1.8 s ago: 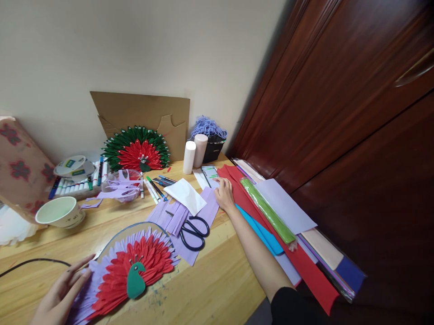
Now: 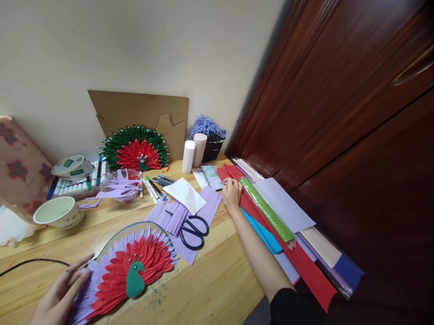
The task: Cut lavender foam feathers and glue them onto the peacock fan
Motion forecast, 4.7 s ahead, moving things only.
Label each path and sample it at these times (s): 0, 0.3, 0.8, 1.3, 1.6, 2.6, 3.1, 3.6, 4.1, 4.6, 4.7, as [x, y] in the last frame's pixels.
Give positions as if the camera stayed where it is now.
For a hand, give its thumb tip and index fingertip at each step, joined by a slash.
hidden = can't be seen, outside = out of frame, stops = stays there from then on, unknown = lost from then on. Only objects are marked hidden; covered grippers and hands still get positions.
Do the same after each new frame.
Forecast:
red and lavender peacock fan: [129, 271] [129, 271] [129, 271] [129, 271] [129, 271] [129, 271] [130, 268] [115, 273] [83, 288] [82, 276] [76, 269]
black-handled scissors: [190, 228] [190, 228] [190, 228] [190, 228] [190, 228] [190, 228] [190, 228] [190, 228] [190, 228] [186, 240] [187, 239]
right hand: [226, 185]/[222, 184] [223, 187]/[218, 181] [217, 188]/[214, 179] [219, 185]/[218, 178] [220, 185]/[218, 178] [232, 186]/[229, 184] [229, 185]/[227, 184] [200, 202]/[195, 198] [141, 247]/[147, 251] [187, 231]/[189, 226] [190, 234]/[191, 227]

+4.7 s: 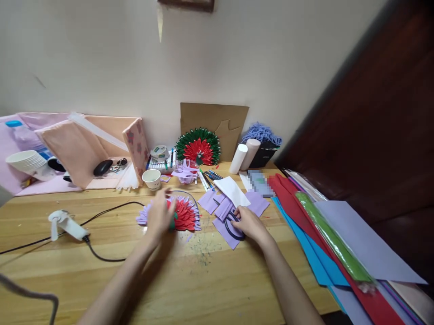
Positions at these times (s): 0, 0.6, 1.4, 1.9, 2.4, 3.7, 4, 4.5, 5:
black-handled scissors: [231, 225] [254, 232] [245, 203] [246, 204] [249, 206] [256, 201] [239, 205] [244, 204] [241, 203]
folded lavender foam piece: [223, 209] [209, 189] [220, 198] [220, 197] [222, 196] [214, 193] [219, 195] [227, 195] [216, 189]
left hand: [176, 197]/[171, 190] [208, 190]/[204, 192] [217, 198]/[221, 189] [221, 191]/[216, 182] [223, 199]/[216, 191] [212, 195]/[212, 180] [218, 196]/[219, 180] [228, 193]/[224, 189] [220, 188]/[216, 189]
right hand: [234, 222]/[235, 217] [260, 237]/[257, 233] [232, 199]/[240, 200] [231, 205]/[237, 203] [234, 202]/[239, 201] [244, 197]/[246, 199] [228, 205]/[234, 204] [230, 204]/[239, 203] [236, 200]/[237, 201]

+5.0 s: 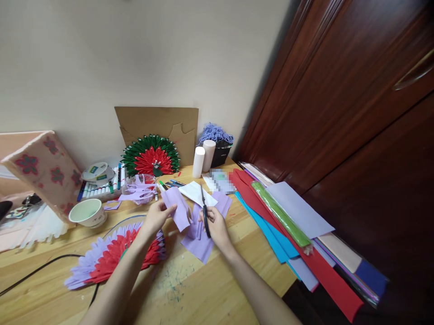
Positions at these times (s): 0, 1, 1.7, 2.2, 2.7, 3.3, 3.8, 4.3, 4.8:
left hand: [181, 205]/[177, 206] [175, 199]/[172, 199] stops
right hand: [201, 213]/[202, 212] [234, 179]/[228, 173] [233, 180]/[225, 174] [233, 183]/[224, 176] [234, 183]/[225, 176] [231, 183]/[222, 176] [231, 172]/[229, 171] [225, 179]/[220, 176] [227, 180]/[222, 176]

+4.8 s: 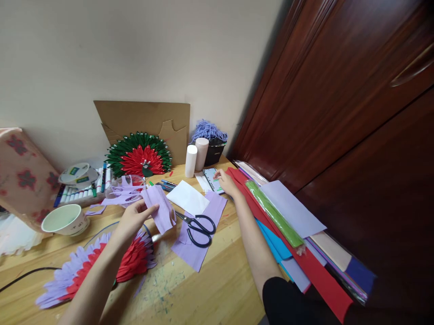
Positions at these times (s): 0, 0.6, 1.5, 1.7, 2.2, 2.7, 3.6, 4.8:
black-handled scissors: [195, 227] [195, 227] [192, 227] [191, 227] [190, 226] [184, 233] [182, 236] [175, 244]
folded lavender foam piece: [159, 207] [159, 206] [156, 209] [157, 208] [154, 205] [150, 201] [145, 201] [141, 200]
left hand: [163, 205]/[160, 203] [162, 204]/[160, 203] [161, 204]/[159, 205] [163, 205]/[160, 206] [159, 202]/[151, 209] [154, 199]/[153, 199] [150, 197]/[148, 196] [148, 197]/[144, 196]
right hand: [221, 180]/[216, 176] [225, 172]/[222, 168] [198, 237]/[198, 221] [200, 234]/[198, 223] [183, 221]/[186, 227] [194, 213]/[172, 235] [189, 220]/[170, 240] [182, 232]/[164, 251]

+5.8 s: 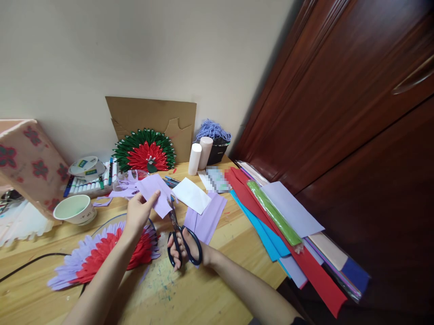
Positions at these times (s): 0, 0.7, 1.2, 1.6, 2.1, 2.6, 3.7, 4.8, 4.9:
folded lavender foam piece: [156, 194] [155, 194] [160, 196] [161, 196] [158, 197] [163, 198] [167, 194] [176, 194] [176, 194]
left hand: [160, 192]/[157, 191] [158, 191]/[158, 193] [162, 194]/[162, 199] [162, 194]/[162, 200] [160, 193]/[160, 200] [166, 195]/[166, 202] [176, 202]/[174, 205] [178, 206]/[173, 212] [178, 206]/[173, 212]
right hand: [186, 227]/[166, 246] [189, 228]/[167, 248] [189, 229]/[171, 247] [191, 228]/[174, 246] [183, 236]/[175, 247] [188, 232]/[171, 248] [185, 227]/[178, 237] [192, 222]/[178, 237] [191, 222]/[177, 237]

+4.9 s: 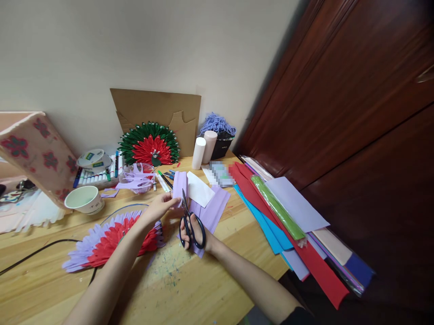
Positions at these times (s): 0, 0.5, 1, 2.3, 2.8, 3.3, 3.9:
folded lavender foam piece: [180, 187] [181, 188] [181, 188] [182, 188] [184, 188] [187, 191] [187, 197]
right hand: [195, 214]/[181, 228] [196, 212]/[182, 228] [196, 213]/[182, 228] [196, 215]/[183, 228] [193, 218]/[183, 230] [189, 221]/[183, 230] [190, 223]/[182, 232]

